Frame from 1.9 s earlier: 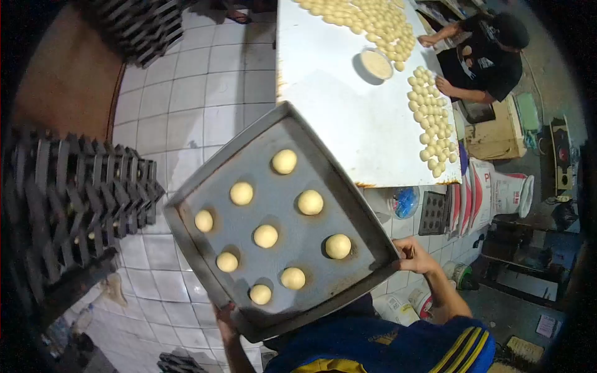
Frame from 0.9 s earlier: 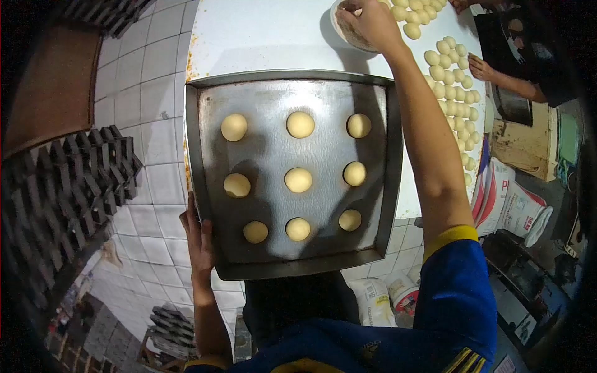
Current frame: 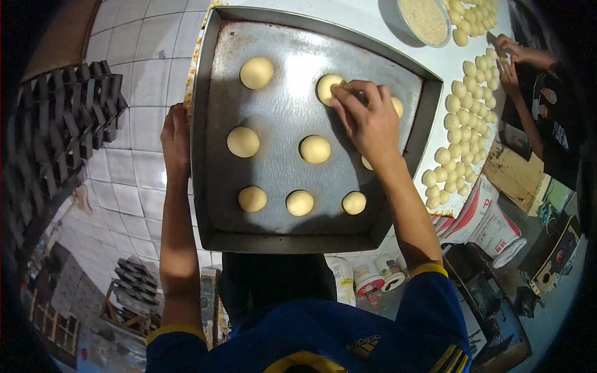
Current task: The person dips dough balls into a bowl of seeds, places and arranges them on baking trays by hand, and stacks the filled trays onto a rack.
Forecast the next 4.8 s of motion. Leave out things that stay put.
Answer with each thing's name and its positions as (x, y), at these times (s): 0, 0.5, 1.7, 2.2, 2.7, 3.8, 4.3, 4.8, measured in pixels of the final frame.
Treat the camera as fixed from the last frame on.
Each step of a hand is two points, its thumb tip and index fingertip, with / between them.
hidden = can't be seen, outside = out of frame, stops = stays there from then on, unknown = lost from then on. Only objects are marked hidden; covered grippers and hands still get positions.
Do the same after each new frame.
right hand: (338, 105)/(339, 91) (420, 5)/(425, 4) (433, 21)/(439, 20) (405, 3)/(407, 4) (253, 88)/(253, 76) (279, 116)/(278, 105) (248, 172)/(231, 152) (421, 20)/(429, 18)

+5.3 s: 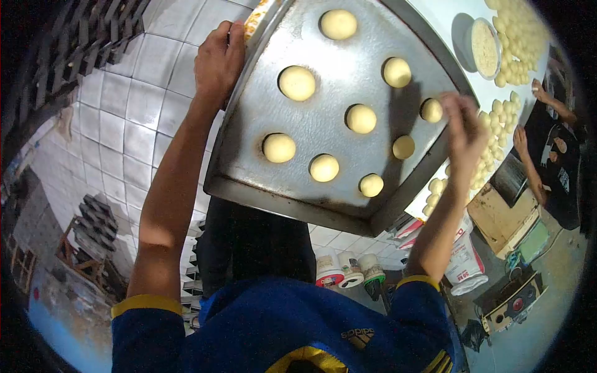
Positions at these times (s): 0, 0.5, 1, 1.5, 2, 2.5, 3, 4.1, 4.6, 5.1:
left hand: (240, 25)/(236, 38) (241, 29)/(238, 40) (243, 30)/(241, 35) (245, 27)/(243, 36) (244, 28)/(243, 32) (242, 28)/(245, 35) (251, 30)/(250, 35) (233, 36)/(237, 43) (237, 34)/(236, 41) (242, 28)/(239, 32)
right hand: (449, 101)/(448, 93) (358, 145)/(367, 121) (486, 49)/(490, 49) (502, 71)/(503, 68) (413, 155)/(420, 149) (444, 154)/(448, 142) (485, 47)/(485, 54) (284, 167)/(274, 152) (278, 195)/(271, 159) (493, 52)/(495, 48)

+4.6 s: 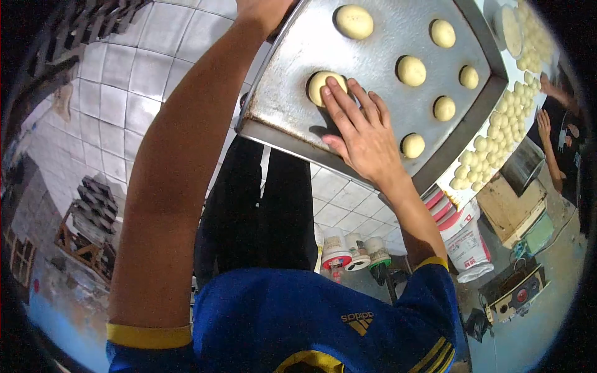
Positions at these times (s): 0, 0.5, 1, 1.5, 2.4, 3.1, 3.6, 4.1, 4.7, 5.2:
right hand: (326, 141)/(326, 94) (517, 36)/(518, 34) (511, 36)/(513, 36) (397, 132)/(400, 125) (532, 62)/(534, 62) (514, 32)/(516, 33) (529, 84)/(529, 77) unknown

